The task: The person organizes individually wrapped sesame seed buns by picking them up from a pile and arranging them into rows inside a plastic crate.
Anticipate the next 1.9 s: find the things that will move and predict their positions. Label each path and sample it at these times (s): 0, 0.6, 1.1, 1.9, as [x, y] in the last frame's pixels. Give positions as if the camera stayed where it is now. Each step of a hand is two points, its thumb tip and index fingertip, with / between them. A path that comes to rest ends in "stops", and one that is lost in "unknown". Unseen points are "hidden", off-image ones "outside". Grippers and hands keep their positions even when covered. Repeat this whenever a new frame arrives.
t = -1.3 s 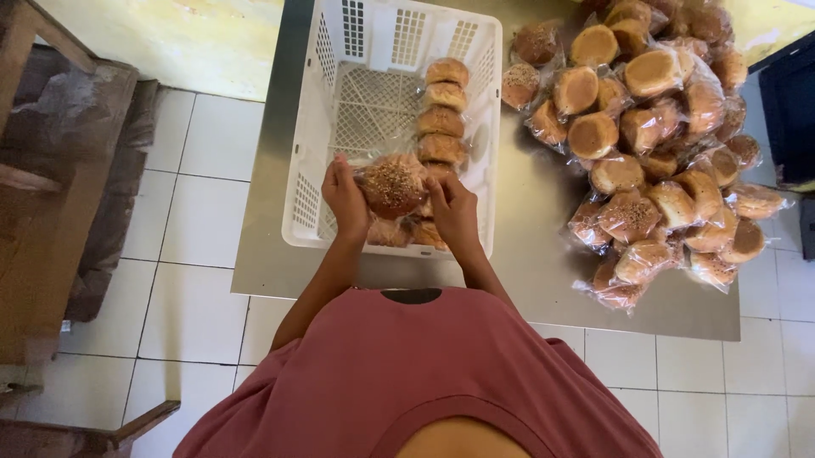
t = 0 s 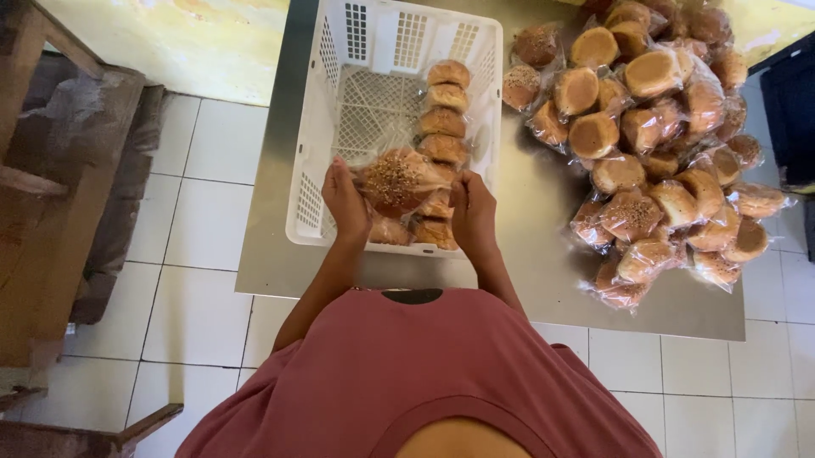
plastic-wrapped sesame seed bun: [397, 182] [373, 158] [380, 171] [381, 176]
left hand: [334, 162]/[352, 164] [335, 131]/[336, 139] [356, 156]/[353, 162] [379, 171]/[358, 172]
right hand: [457, 182]/[457, 188] [402, 182]/[382, 137] [394, 186]/[384, 152] [388, 173]/[381, 159]

